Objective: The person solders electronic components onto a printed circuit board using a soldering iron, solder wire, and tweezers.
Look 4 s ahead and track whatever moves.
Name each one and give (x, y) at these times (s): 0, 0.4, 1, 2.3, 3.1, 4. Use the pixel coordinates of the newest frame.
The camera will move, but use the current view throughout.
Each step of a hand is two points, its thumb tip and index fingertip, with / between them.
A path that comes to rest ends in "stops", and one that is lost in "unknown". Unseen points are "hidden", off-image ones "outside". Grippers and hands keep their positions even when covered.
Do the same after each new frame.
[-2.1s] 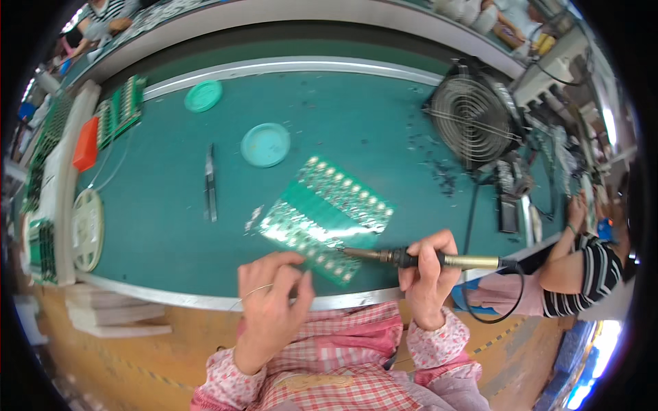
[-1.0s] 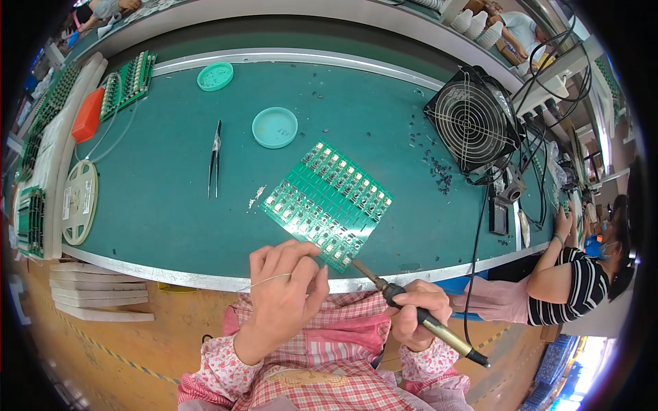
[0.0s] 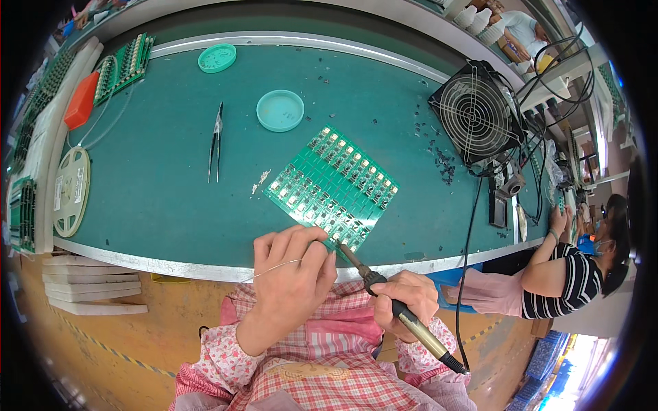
soldering iron: (399, 308) (370, 319) (428, 262) (413, 300) (424, 242) (538, 230)
left hand: (327, 258)/(320, 262) (324, 257)/(320, 262) (324, 259)/(320, 260) (326, 259)/(322, 259) (327, 255)/(323, 257) (325, 268)/(321, 275)
right hand: (371, 292)/(379, 287) (350, 306)/(354, 298) (416, 254)/(415, 256) (387, 283)/(392, 281) (419, 229)/(411, 237) (536, 217)/(534, 212)

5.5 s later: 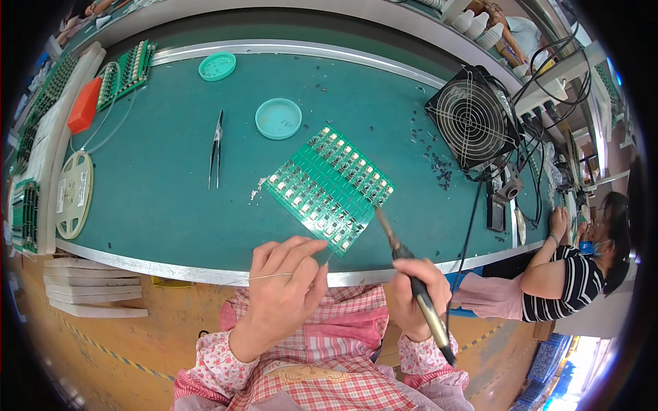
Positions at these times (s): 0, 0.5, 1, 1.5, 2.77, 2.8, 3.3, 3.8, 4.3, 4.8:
soldering iron: (415, 284) (398, 307) (375, 318) (359, 323) (367, 320) (367, 321) (409, 318) (408, 313) (394, 318) (378, 326)
thin solder wire: (280, 274) (284, 274) (284, 272) (281, 272) (284, 267) (284, 268) (283, 269) (291, 271) stops
left hand: (318, 267)/(311, 274) (322, 266)/(315, 271) (322, 265)/(316, 268) (320, 266)/(316, 265) (325, 261)/(320, 259) (326, 262)/(321, 258) (324, 264)/(319, 266) (329, 265)/(326, 268) stops
right hand: (386, 272)/(398, 259) (373, 296)/(384, 290) (355, 303)/(360, 295) (345, 312)/(348, 303) (350, 311)/(351, 300) (351, 310)/(352, 299) (383, 303)/(394, 299) (387, 300)/(394, 294) (370, 303)/(378, 300) (360, 314)/(366, 308)

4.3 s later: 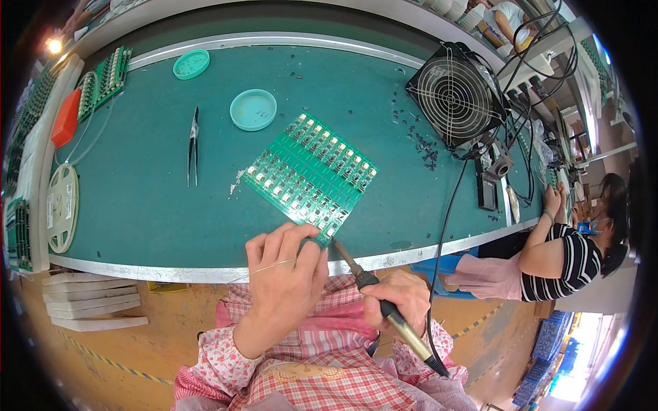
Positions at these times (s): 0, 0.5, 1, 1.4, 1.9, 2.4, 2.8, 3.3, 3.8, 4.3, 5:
green circuit board panel: (311, 178) (311, 178) (311, 178) (311, 178) (311, 178) (311, 178) (321, 173) (323, 166) (325, 160) (318, 164) (319, 164)
soldering iron: (387, 306) (371, 316) (415, 277) (411, 269) (418, 271) (396, 196) (413, 178) (431, 197) (411, 222) (405, 225) (403, 223)
thin solder wire: (278, 263) (278, 263) (282, 261) (280, 259) (277, 259) (275, 264) (273, 262) (228, 195) (205, 189) (201, 191) (197, 199)
left hand: (317, 255)/(312, 257) (317, 256)/(312, 257) (318, 255)/(315, 256) (318, 252)/(315, 253) (314, 252)/(311, 253) (315, 256)/(310, 262) (312, 260)/(307, 266) (242, 205)/(264, 197) (263, 167)/(269, 152) (258, 168)/(263, 153) (254, 168)/(259, 151)
right hand: (361, 293)/(368, 289) (352, 304)/(356, 297) (398, 269)/(398, 265) (396, 262)/(395, 258) (403, 263)/(402, 259) (384, 197)/(389, 176) (388, 178)/(395, 156) (414, 194)/(425, 173) (383, 218)/(405, 202) (374, 226)/(397, 206) (372, 227)/(395, 207)

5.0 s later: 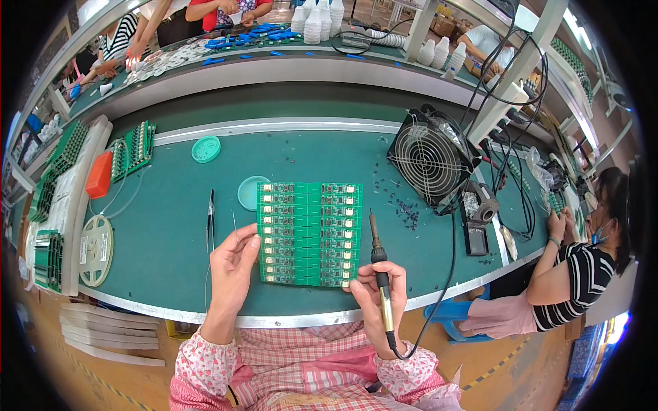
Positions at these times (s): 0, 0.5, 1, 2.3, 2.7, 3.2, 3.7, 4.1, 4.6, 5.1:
green circuit board panel: (309, 234) (310, 236) (311, 242) (312, 266) stops
soldering iron: (381, 278) (380, 279) (380, 283) (384, 281) (388, 279) (389, 274) stops
thin solder wire: (213, 261) (212, 261) (214, 260) (219, 255) (221, 257) (219, 258) (227, 260) (228, 261) (247, 245) (247, 244)
left hand: (256, 240)/(260, 226) (256, 240)/(261, 226) (256, 240)/(262, 226) (263, 242)/(271, 229) (263, 242)/(273, 230) (260, 244)/(274, 234) (262, 245)/(283, 246) (263, 245)/(286, 247) (268, 245)/(288, 249) (270, 244)/(291, 247)
right hand: (354, 284)/(373, 266) (351, 285)/(371, 266) (351, 288)/(372, 269) (351, 294)/(378, 267) (358, 290)/(384, 268) (360, 281)/(385, 261) (365, 270)/(389, 249) (366, 270)/(391, 249) (365, 270)/(389, 250) (365, 268)/(386, 250)

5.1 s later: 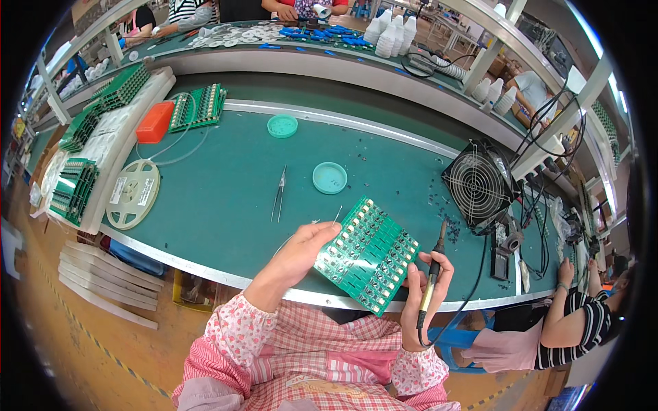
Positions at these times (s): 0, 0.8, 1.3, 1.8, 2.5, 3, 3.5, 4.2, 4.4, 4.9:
green circuit board panel: (367, 256) (362, 209) (365, 197) (372, 200) (369, 198) (370, 199) (369, 201) (367, 203) (362, 200) (351, 222)
soldering iron: (434, 272) (434, 274) (432, 277) (398, 264) (396, 259) (396, 262) (396, 260) (395, 258) (415, 271) (417, 334)
thin solder wire: (311, 222) (311, 197) (276, 237) (289, 237) (288, 239) (288, 240) (287, 240) (287, 239) (287, 240) (287, 258)
left hand: (336, 226)/(352, 234) (315, 206)/(333, 203) (325, 213)/(339, 205) (334, 219)/(347, 210) stops
right hand: (414, 267)/(433, 255) (418, 268)/(433, 257) (408, 271)/(436, 251) (368, 259)/(401, 232) stops

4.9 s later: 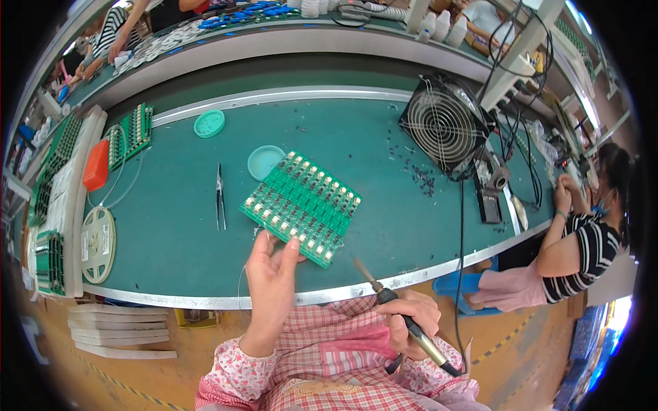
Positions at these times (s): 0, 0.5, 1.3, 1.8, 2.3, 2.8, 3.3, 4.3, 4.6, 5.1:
soldering iron: (405, 316) (382, 330) (382, 329) (403, 319) (405, 317) (406, 317) (409, 314) (462, 287) (470, 285) (515, 233)
thin solder wire: (244, 267) (239, 272) (240, 272) (239, 275) (241, 271) (243, 271) (245, 268) (246, 267) (246, 267) (251, 229)
left hand: (296, 240)/(292, 224) (290, 240)/(286, 225) (291, 238)/(285, 226) (290, 240)/(285, 223) (294, 240)/(290, 223) (293, 242)/(291, 224) (298, 246)/(290, 222) (300, 246)/(291, 222) (298, 245)/(290, 221) (281, 246)/(278, 223)
right hand: (388, 310)/(385, 307) (364, 321)/(358, 316) (365, 317)/(357, 314) (389, 313)/(384, 309) (391, 311)/(387, 309) (392, 308)/(389, 307) (395, 306)/(390, 304) (458, 282)/(450, 277) (473, 276)/(464, 271) (510, 215)/(510, 209)

